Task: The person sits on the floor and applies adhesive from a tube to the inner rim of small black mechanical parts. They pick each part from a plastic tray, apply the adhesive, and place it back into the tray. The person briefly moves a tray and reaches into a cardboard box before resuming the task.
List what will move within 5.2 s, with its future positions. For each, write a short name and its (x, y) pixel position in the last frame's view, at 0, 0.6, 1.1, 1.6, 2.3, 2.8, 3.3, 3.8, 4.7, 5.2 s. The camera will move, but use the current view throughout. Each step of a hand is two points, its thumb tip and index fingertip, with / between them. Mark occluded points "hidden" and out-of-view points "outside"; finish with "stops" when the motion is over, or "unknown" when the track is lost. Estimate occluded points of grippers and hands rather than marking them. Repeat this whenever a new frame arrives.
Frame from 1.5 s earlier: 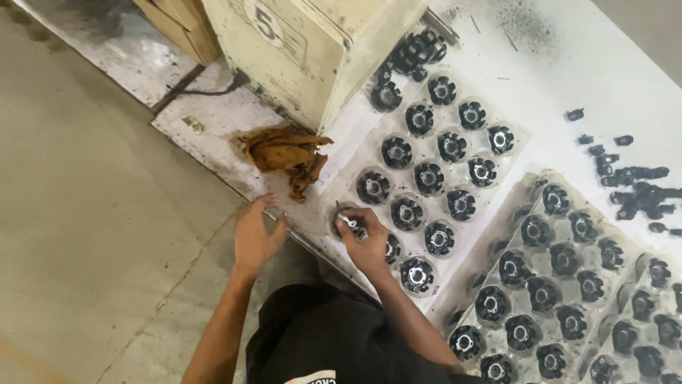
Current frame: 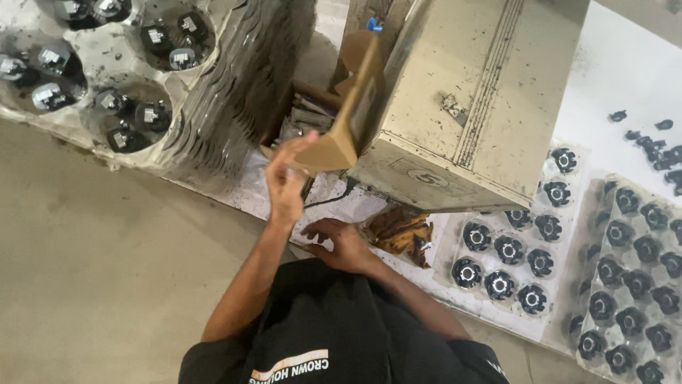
brown cardboard box with hinged lid: (328, 115) (340, 123) (337, 123) (332, 122) (331, 120) (330, 121) (282, 115) stops
white and blue adhesive tube: hidden hidden hidden (306, 104) (313, 106) (304, 98) (252, 194) (265, 225) (334, 225) (334, 225)
left hand: (300, 167)/(309, 138) (302, 103)/(308, 98) (305, 114)/(307, 107) (300, 115)/(302, 96) (305, 108)/(306, 100) (298, 112)/(296, 103) (246, 201)/(240, 194) (254, 225)/(256, 195) (264, 209)/(259, 208) (253, 203)/(252, 199)
right hand: (310, 247)/(311, 231) (272, 198)/(327, 170) (269, 197)/(321, 168) (269, 196)/(312, 167) (271, 199)/(301, 171) (267, 200)/(301, 172) (266, 210)/(276, 192) (281, 247)/(283, 236) (260, 206)/(263, 206) (248, 204)/(248, 201)

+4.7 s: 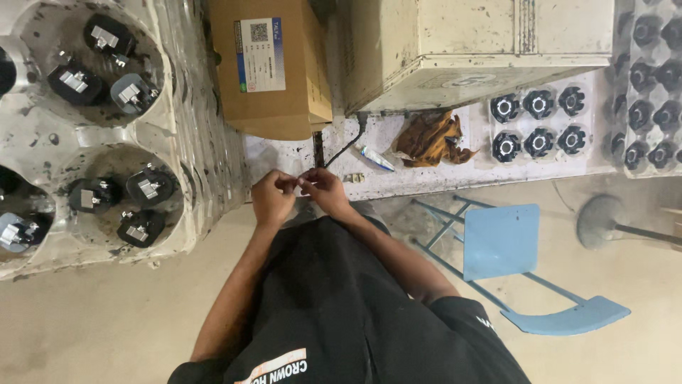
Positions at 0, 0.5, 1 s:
small white tube nozzle: (298, 183) (290, 183) (281, 182)
left hand: (295, 177)/(290, 178) (282, 177)/(279, 173) (280, 186)/(273, 168)
right hand: (293, 177)/(295, 175) (281, 182)/(278, 178) (278, 179)/(278, 172)

